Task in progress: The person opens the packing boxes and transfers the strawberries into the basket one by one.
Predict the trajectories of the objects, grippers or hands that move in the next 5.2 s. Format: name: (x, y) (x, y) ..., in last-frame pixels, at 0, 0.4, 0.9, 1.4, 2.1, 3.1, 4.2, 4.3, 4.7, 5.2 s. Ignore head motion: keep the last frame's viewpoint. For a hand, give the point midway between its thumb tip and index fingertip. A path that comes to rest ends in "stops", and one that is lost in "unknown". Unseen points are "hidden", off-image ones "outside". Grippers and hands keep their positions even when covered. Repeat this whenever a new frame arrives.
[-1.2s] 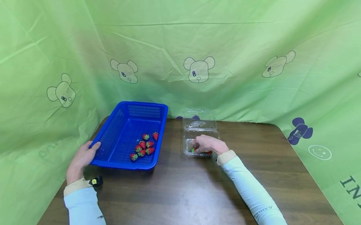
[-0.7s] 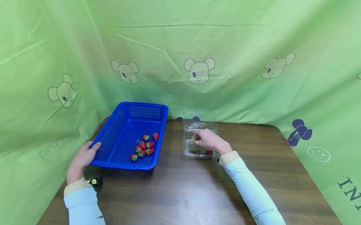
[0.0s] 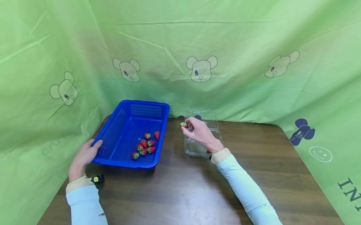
red strawberry with green leaves: (184, 126) (172, 124) (154, 127) (140, 134) (133, 145) (132, 154) stops
right hand: (187, 128) (175, 126) (156, 129) (142, 136) (135, 147) (135, 142) (189, 122) (194, 124) (208, 139) (215, 153)

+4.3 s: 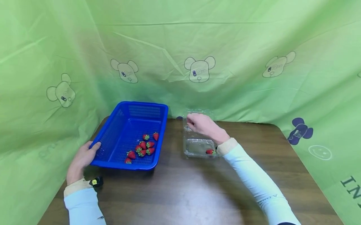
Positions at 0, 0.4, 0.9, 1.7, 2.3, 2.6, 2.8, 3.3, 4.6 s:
red strawberry with green leaves: (210, 151) (210, 151) (209, 152) (201, 139) (180, 122) (167, 123) (154, 125) (136, 132) (132, 143)
right hand: (193, 124) (207, 139) (214, 153) (206, 142) (181, 125) (168, 125) (155, 128) (137, 135) (136, 146)

